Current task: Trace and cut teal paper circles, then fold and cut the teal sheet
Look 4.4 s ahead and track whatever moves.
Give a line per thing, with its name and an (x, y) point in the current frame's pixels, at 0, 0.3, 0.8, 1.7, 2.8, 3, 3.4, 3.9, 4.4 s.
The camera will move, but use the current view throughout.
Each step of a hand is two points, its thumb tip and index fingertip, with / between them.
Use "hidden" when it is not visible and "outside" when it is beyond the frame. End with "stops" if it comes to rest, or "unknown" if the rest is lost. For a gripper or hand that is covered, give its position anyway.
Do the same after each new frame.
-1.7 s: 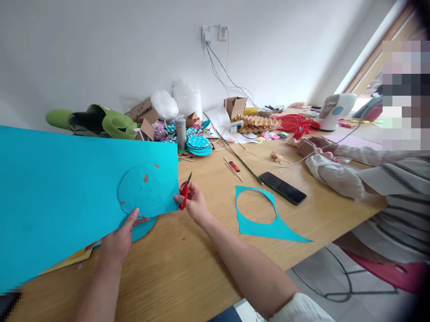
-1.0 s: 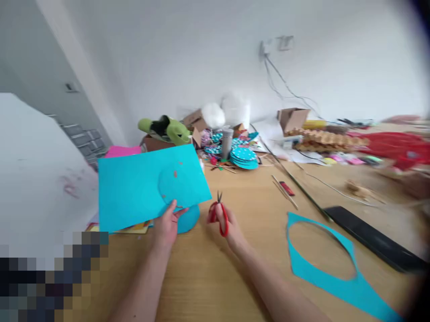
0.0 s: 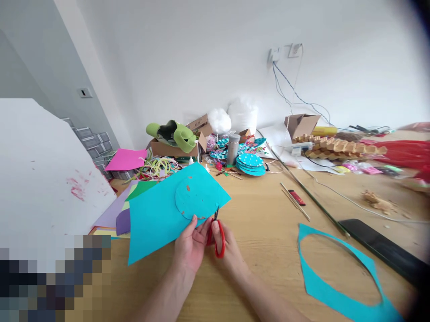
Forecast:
teal circle template with orange marks: (193, 199) (194, 198) (195, 200) (199, 201) (198, 199) (198, 198) (199, 200) stops
red-handled scissors: (216, 231) (220, 229) (221, 229) (225, 226) (229, 223) (230, 223) (233, 220) (230, 221) (234, 220)
right hand: (212, 222)/(210, 235) (217, 218)/(213, 233) (219, 218)/(215, 231) (222, 215)/(217, 231) (224, 210)/(222, 225) (226, 208)/(223, 224) (227, 206)/(225, 224) (227, 206)/(223, 225) (227, 207)/(226, 222)

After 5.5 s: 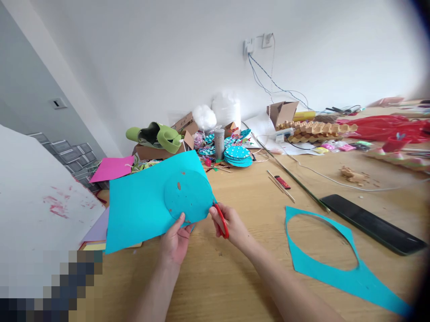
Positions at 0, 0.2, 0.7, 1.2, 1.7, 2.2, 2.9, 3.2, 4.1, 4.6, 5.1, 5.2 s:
teal paper sheet: (158, 199) (159, 198) (160, 200) (161, 197) (162, 195) (163, 194) (167, 193) (166, 193) (168, 191) (169, 190) (171, 187) (171, 187)
teal circle template with orange marks: (185, 197) (185, 196) (187, 198) (188, 198) (188, 198) (190, 199) (192, 202) (192, 201) (192, 202) (193, 204) stops
red-handled scissors: (219, 216) (219, 215) (221, 215) (223, 213) (224, 213) (225, 213) (227, 212) stops
right hand: (209, 207)/(214, 220) (212, 204)/(213, 224) (212, 203)/(214, 219) (212, 203)/(217, 218) (212, 203)/(218, 218) (213, 204)/(220, 217) (214, 204)/(224, 217) (213, 206)/(225, 216) (215, 204)/(224, 218) (216, 205)/(227, 216) stops

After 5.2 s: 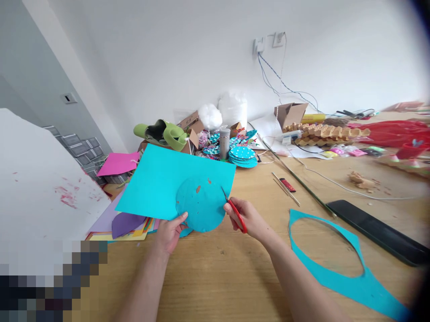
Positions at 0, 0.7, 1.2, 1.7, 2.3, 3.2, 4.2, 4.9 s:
teal paper sheet: (177, 183) (176, 181) (176, 181) (178, 181) (180, 180) (182, 178) stops
teal circle template with orange marks: (199, 204) (197, 203) (197, 203) (198, 203) (200, 205) (200, 209) (197, 213) (198, 216)
left hand: (189, 211)/(186, 200) (186, 209)/(183, 198) (185, 209)/(183, 197) (186, 209)/(184, 197) (188, 210)/(186, 198) (187, 212)/(185, 199) (183, 208)/(179, 194) (184, 210)/(181, 196)
right hand: (221, 205)/(233, 215) (218, 208)/(231, 216) (219, 207)/(231, 218) (220, 206)/(231, 219) (220, 207)/(233, 216) (220, 211)/(235, 218) stops

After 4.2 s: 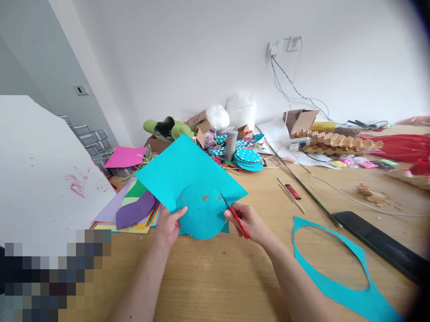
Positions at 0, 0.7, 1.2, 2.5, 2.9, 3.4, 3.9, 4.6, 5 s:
teal paper sheet: (190, 175) (190, 176) (192, 178) (205, 190) (206, 190) (207, 189) (207, 188) (210, 191) (211, 192)
teal circle template with orange marks: (202, 211) (202, 214) (203, 217) (201, 216) (201, 217) (202, 218) (201, 220) (203, 222) (204, 225)
left hand: (189, 205)/(184, 191) (189, 207)/(186, 194) (190, 209)/(188, 194) (190, 208)/(181, 189) (190, 209)/(181, 189) (190, 209)/(181, 187) (190, 210)/(183, 189) (191, 212)/(187, 190) (192, 215)/(187, 189)

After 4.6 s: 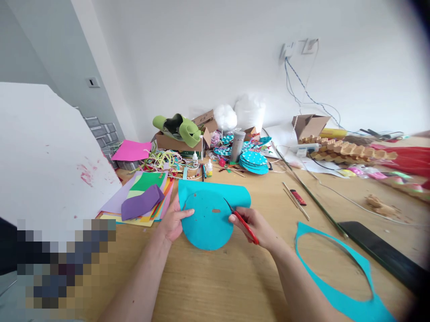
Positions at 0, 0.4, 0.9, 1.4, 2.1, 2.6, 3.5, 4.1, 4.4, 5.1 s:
teal paper sheet: (216, 190) (217, 191) (219, 191) (219, 192) (221, 194) (223, 194) (225, 194) (226, 198) (226, 194) (227, 195)
teal circle template with orange marks: (208, 220) (208, 223) (208, 225) (208, 226) (209, 231) (209, 233) (209, 236) stops
red-handled scissors: (242, 222) (242, 224) (243, 225) (243, 225) (244, 227) (246, 231) stops
left hand: (196, 209)/(192, 187) (197, 212)/(193, 187) (197, 213)/(194, 187) (197, 213)/(194, 187) (199, 218)/(199, 191) (199, 220)/(198, 191) (200, 222)/(201, 193) stops
right hand: (227, 217)/(242, 227) (227, 219)/(241, 229) (228, 221)/(241, 230) (228, 222)/(244, 230) (228, 225)/(245, 232) (230, 230)/(247, 235) (231, 229)/(246, 237) (232, 231)/(245, 238) (230, 230)/(245, 239) (231, 232)/(248, 238)

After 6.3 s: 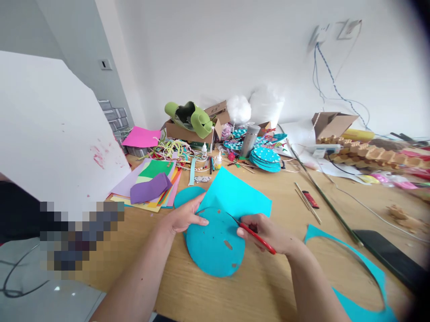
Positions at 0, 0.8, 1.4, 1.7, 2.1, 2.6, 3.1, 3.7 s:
teal paper sheet: (236, 197) (236, 200) (236, 190) (243, 189) (254, 192) (250, 196) (251, 197) (246, 200)
teal circle template with orange marks: (215, 241) (214, 245) (215, 213) (214, 212) (215, 216) (215, 219) (215, 220) (212, 230)
red-handled scissors: (253, 234) (250, 235) (252, 219) (252, 220) (253, 221) (254, 224) (255, 225) (254, 229)
left hand: (211, 226)/(219, 193) (211, 230)/(220, 196) (205, 203)/(210, 189) (206, 203)/(208, 190) (208, 207)/(211, 191) (208, 209)/(212, 196) (209, 210)/(214, 196) (205, 216)/(213, 200)
right hand: (234, 232)/(253, 239) (232, 236)/(250, 239) (237, 213)/(254, 224) (237, 212)/(252, 225) (237, 216)/(253, 226) (236, 219)/(253, 227) (237, 216)/(254, 227) (236, 226)/(255, 233)

